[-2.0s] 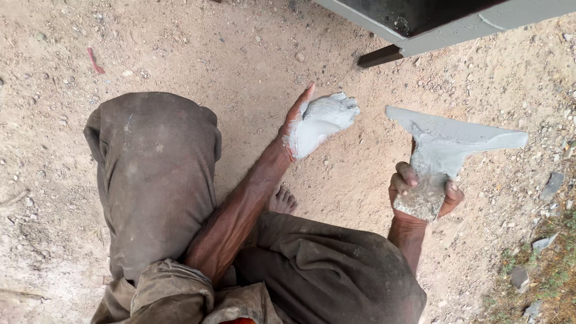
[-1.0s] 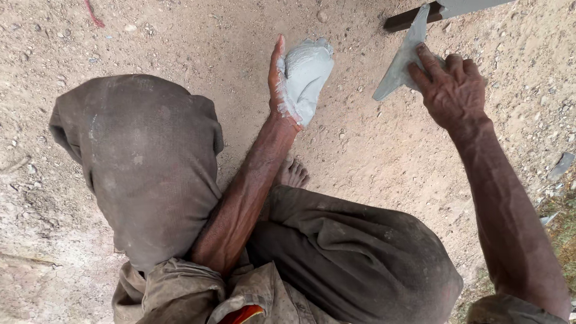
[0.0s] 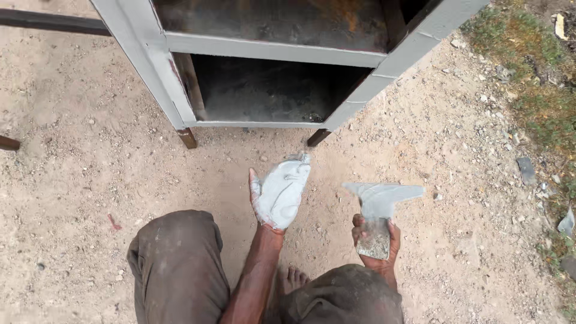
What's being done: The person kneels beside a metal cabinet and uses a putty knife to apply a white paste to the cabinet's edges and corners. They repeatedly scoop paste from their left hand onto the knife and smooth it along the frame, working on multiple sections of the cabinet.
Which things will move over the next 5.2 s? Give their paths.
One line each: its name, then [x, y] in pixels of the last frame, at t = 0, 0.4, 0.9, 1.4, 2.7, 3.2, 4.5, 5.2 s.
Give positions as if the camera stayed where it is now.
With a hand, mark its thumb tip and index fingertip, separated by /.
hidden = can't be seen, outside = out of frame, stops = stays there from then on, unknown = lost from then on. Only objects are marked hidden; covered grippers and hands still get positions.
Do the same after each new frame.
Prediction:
T-shaped putty knife: [378, 207] [464, 74] [500, 9] [485, 28] [346, 163] [306, 205] [319, 172] [319, 166]
lump of pale grey putty: [282, 193] [271, 201] [272, 204] [277, 204] [260, 208] [289, 194] [260, 201] [260, 201]
left hand: [252, 170]/[295, 159] [246, 175]/[280, 170] [248, 179]/[281, 174] [254, 179]/[285, 176] [239, 186]/[260, 181] [262, 181]/[293, 174] [230, 184]/[261, 173] [227, 181]/[261, 169]
right hand: [392, 219]/[376, 198] [424, 116]/[476, 79] [452, 69]/[520, 16] [447, 61]/[511, 15] [338, 180]/[349, 160] [317, 235]/[317, 203] [321, 196]/[324, 169] [341, 190]/[327, 166]

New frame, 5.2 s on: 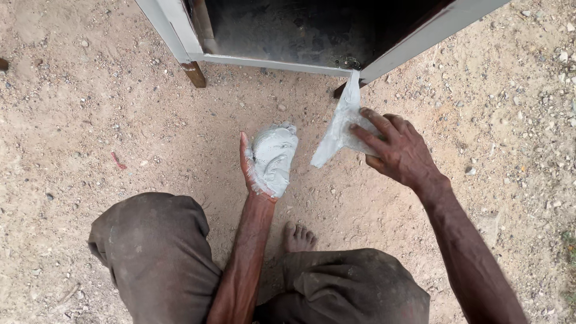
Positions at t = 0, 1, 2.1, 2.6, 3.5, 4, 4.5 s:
T-shaped putty knife: [347, 126] [380, 182] [408, 163] [462, 126] [297, 144] [143, 137] [97, 125]
lump of pale grey putty: [274, 159] [313, 167] [318, 164] [292, 146] [184, 120] hidden hidden
left hand: [238, 133]/[278, 123] [273, 130]/[331, 121] [280, 127]/[339, 121] [274, 116]/[303, 107] [116, 106]/[186, 79] unknown
right hand: [368, 157]/[357, 128] [395, 205]/[373, 169] [422, 196]/[390, 159] [447, 168]/[479, 136] [311, 154]/[293, 135] [151, 136]/[142, 125] [101, 135]/[105, 111]

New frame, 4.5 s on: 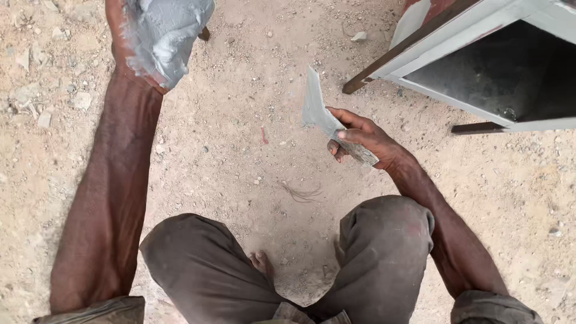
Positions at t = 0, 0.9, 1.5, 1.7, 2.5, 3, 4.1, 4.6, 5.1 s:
T-shaped putty knife: [328, 121] [401, 150] [300, 94] [309, 99] [275, 124] [276, 136] [320, 145] [334, 132] [366, 78]
lump of pale grey putty: hidden [254, 52] [237, 69] [269, 66] [282, 105] [291, 121] [311, 85] [280, 67] [227, 91]
right hand: [342, 133]/[326, 110] [404, 164]/[396, 143] [302, 107]/[300, 91] [312, 109]/[307, 97] [294, 138]/[272, 114] [299, 153]/[279, 125] [302, 160]/[328, 137] [321, 144]/[333, 128] [334, 81]/[365, 87]

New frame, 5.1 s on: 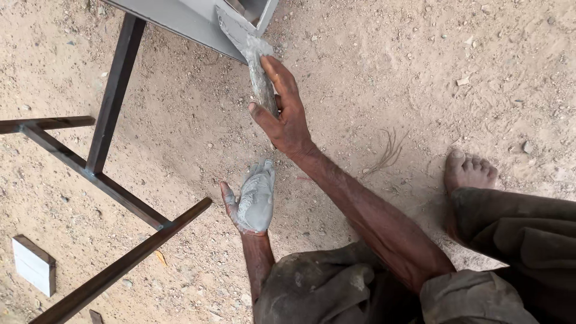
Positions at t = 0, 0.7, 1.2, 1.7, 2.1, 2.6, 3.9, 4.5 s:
T-shaped putty knife: [255, 56] [250, 56] [238, 75] [263, 159] [263, 169] [264, 66] [253, 60] [235, 71]
lump of pale grey putty: [256, 200] [265, 208] [252, 218] [241, 149] [238, 138] [228, 193] [257, 206] [256, 211]
left hand: [219, 184]/[256, 161] [229, 195]/[264, 172] [214, 205]/[249, 178] [194, 149]/[234, 115] [180, 131]/[227, 104] [186, 181]/[224, 155] [223, 192]/[255, 172] [221, 198]/[252, 175]
right hand: [253, 103]/[267, 56] [233, 96]/[260, 54] [221, 123]/[248, 81] [287, 192]/[264, 154] [296, 198]/[277, 155] [260, 111]/[275, 72] [245, 102]/[265, 63] [219, 118]/[245, 79]

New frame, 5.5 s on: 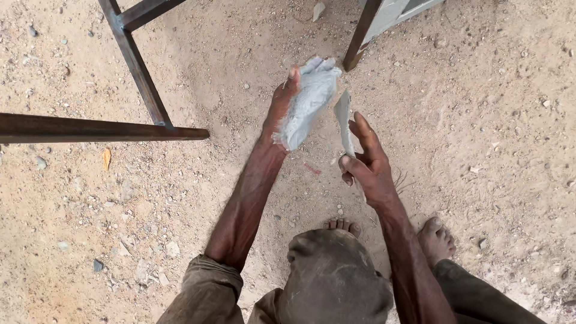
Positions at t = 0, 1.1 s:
T-shaped putty knife: [346, 131] [378, 30]
lump of pale grey putty: [308, 101] [257, 166]
left hand: [282, 69]/[316, 60] [240, 134]/[270, 136]
right hand: [339, 165]/[346, 125] [350, 55]/[384, 34]

